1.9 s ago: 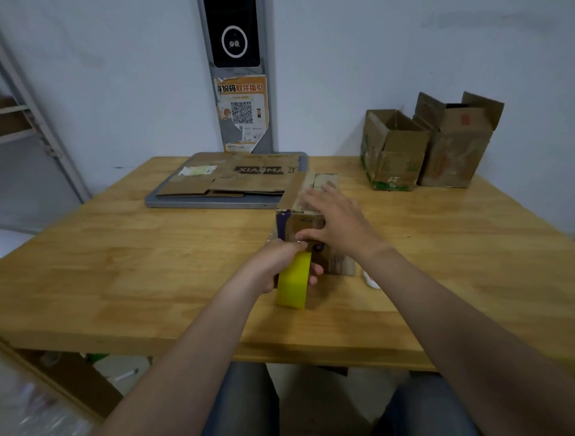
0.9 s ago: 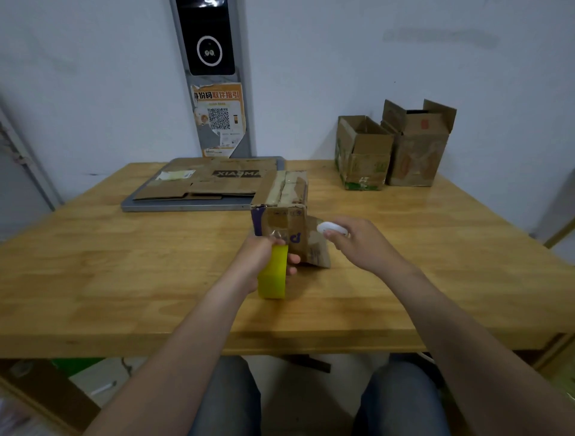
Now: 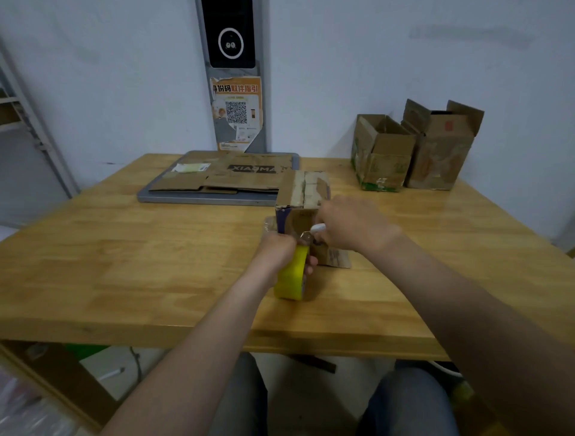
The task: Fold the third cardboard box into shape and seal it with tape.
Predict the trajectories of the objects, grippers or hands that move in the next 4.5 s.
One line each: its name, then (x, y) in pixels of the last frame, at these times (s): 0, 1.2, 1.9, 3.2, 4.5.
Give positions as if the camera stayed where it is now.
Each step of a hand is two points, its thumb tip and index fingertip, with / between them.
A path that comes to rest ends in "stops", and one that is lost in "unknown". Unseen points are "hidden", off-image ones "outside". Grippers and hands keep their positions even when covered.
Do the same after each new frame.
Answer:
small cardboard box with purple print: (302, 214) (299, 221) (299, 220) (308, 202) (308, 202)
yellow tape roll: (293, 273) (287, 284) (260, 266) (319, 261) (344, 204)
small white oval box cutter: (318, 228) (351, 282) stops
left hand: (300, 243)/(306, 247) (300, 249)/(302, 257) (260, 231)/(267, 237) (299, 222)/(304, 204) (276, 190)/(273, 177)
right hand: (313, 228)/(321, 224) (292, 234)/(291, 201) (287, 236)/(296, 206) (304, 252)/(305, 263) (321, 199)/(348, 206)

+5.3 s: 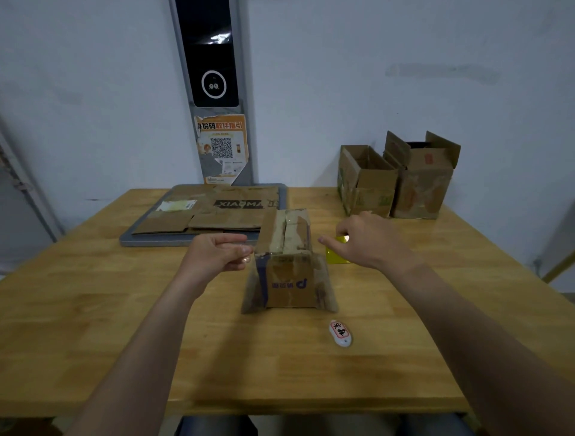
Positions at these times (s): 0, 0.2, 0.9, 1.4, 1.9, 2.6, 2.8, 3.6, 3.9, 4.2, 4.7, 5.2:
small cardboard box with purple print: (287, 261) (287, 261) (285, 253) (291, 250) (288, 251) (288, 250) (291, 250) (291, 248) (290, 248) (286, 250) stops
yellow tape roll: (338, 251) (335, 257) (328, 265) (323, 264) (325, 264) (326, 266) (327, 265) (326, 266) stops
left hand: (250, 249)/(246, 239) (250, 247)/(248, 237) (254, 258)/(251, 248) (305, 238)/(264, 220) (276, 238)/(269, 240) (259, 235)/(257, 226) (284, 236)/(272, 222) (303, 252)/(260, 222) (305, 258)/(262, 223) (272, 251)/(276, 243) (263, 251)/(257, 231) (257, 249)/(268, 239)
right hand: (318, 235)/(345, 247) (311, 246)/(348, 254) (305, 246)/(302, 238) (305, 247)/(302, 239) (304, 246)/(303, 238) (306, 249)/(301, 237) (303, 251)/(298, 236) (304, 255)/(298, 234) stops

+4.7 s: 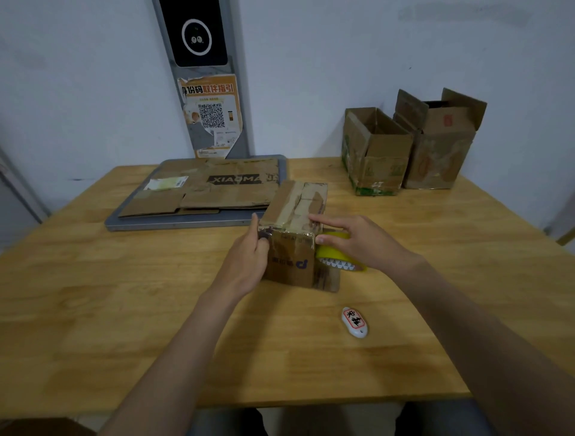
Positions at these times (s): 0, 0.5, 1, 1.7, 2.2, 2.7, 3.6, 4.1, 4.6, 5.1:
small cardboard box with purple print: (294, 234) (291, 235) (299, 236) (305, 232) (302, 233) (285, 232) (298, 222) (299, 242) (293, 233) (290, 231)
yellow tape roll: (337, 252) (335, 251) (330, 252) (345, 248) (329, 242) (335, 250) (274, 208) (282, 243) (248, 264) (256, 269)
left hand: (265, 234)/(256, 211) (258, 232)/(270, 219) (297, 234)/(296, 207) (313, 233)/(303, 216) (311, 239)/(302, 216) (283, 245)/(259, 230) (291, 214)/(262, 198) (299, 220)/(286, 208) (277, 229)/(276, 239) (287, 231)/(288, 243)
right hand: (312, 237)/(305, 211) (309, 234)/(302, 211) (309, 237)/(302, 212) (335, 244)/(330, 213) (311, 231)/(315, 221) (311, 233)/(291, 190) (289, 200)/(312, 168) (293, 206)/(303, 199) (291, 213)/(306, 202) (291, 223)/(303, 208)

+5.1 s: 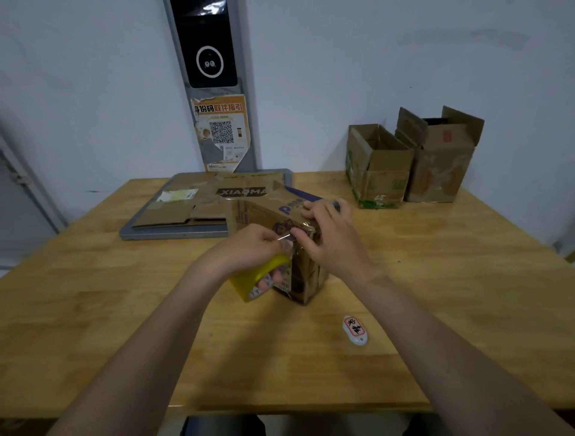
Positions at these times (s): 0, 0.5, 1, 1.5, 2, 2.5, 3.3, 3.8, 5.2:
small cardboard box with purple print: (292, 241) (290, 237) (283, 239) (283, 239) (283, 239) (283, 239) (287, 241) (285, 236) (318, 227)
yellow tape roll: (260, 276) (265, 275) (266, 281) (263, 285) (256, 284) (260, 295) (261, 266) (275, 267) (271, 226)
small white oval box cutter: (355, 330) (355, 330) (346, 311) (313, 247) (289, 242) (324, 307) (325, 312) stops
left hand: (289, 241)/(291, 252) (284, 236)/(290, 249) (283, 241)/(290, 255) (277, 244)/(287, 258) (268, 243)/(273, 264) (269, 258)/(279, 269) (260, 224)/(273, 234) (271, 234)/(263, 232) (290, 210)/(270, 195)
right hand: (293, 233)/(305, 219) (302, 237)/(326, 226) (349, 312)/(358, 323) (295, 246)/(306, 255) (284, 238)/(302, 246) (318, 314)/(311, 297) (292, 232)/(296, 203) (322, 196)/(315, 197) (331, 204)/(344, 186)

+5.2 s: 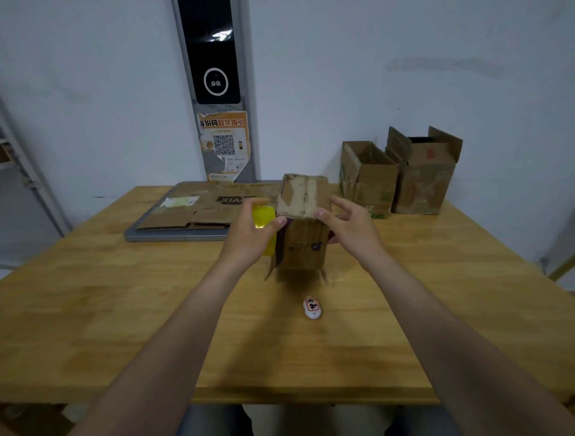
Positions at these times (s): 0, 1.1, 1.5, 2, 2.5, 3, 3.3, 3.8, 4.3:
small cardboard box with purple print: (301, 223) (295, 248) (294, 248) (301, 283) stops
yellow tape roll: (264, 227) (259, 261) (254, 250) (304, 246) (319, 254) (328, 245) (337, 242) (363, 249) (357, 237)
left hand: (281, 213)/(264, 199) (279, 237)/(266, 235) (255, 214)/(268, 217) (304, 218)/(306, 208) (289, 224)/(298, 206) (292, 212)/(295, 218) (294, 205)/(297, 210) (269, 206)/(270, 211) (255, 227)/(256, 231)
right hand: (318, 208)/(330, 193) (313, 247)/(307, 236) (308, 226)/(308, 228) (295, 239)/(297, 236) (310, 249)/(310, 246) (315, 246)/(313, 229) (322, 239)/(325, 233) (344, 234)/(364, 252) (342, 218)/(368, 237)

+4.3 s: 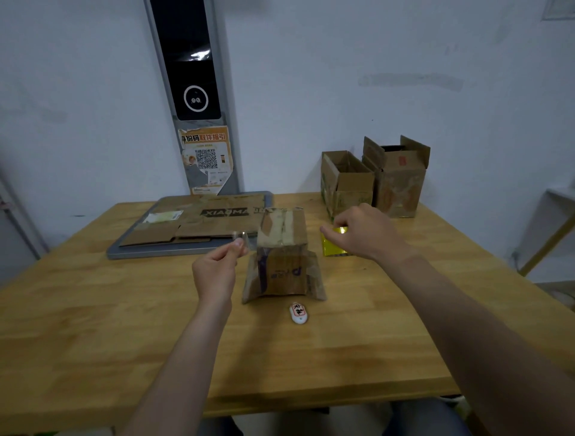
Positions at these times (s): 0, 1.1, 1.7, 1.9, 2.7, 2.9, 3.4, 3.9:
yellow tape roll: (336, 242) (315, 250) (314, 251) (313, 251) (313, 251) (314, 251) (319, 259) (313, 259)
left hand: (239, 238)/(240, 241) (249, 244)/(257, 253) (287, 233)/(248, 225) (275, 236)/(250, 234) (280, 232)/(251, 220) (296, 232)/(258, 226) (276, 233)/(266, 223) (272, 244)/(268, 222)
right hand: (321, 225)/(346, 241) (291, 238)/(291, 235) (290, 245)/(292, 237) (291, 251)/(292, 236) (289, 251)/(291, 236) (290, 250)/(292, 234) (289, 236)/(291, 227) (294, 232)/(291, 229)

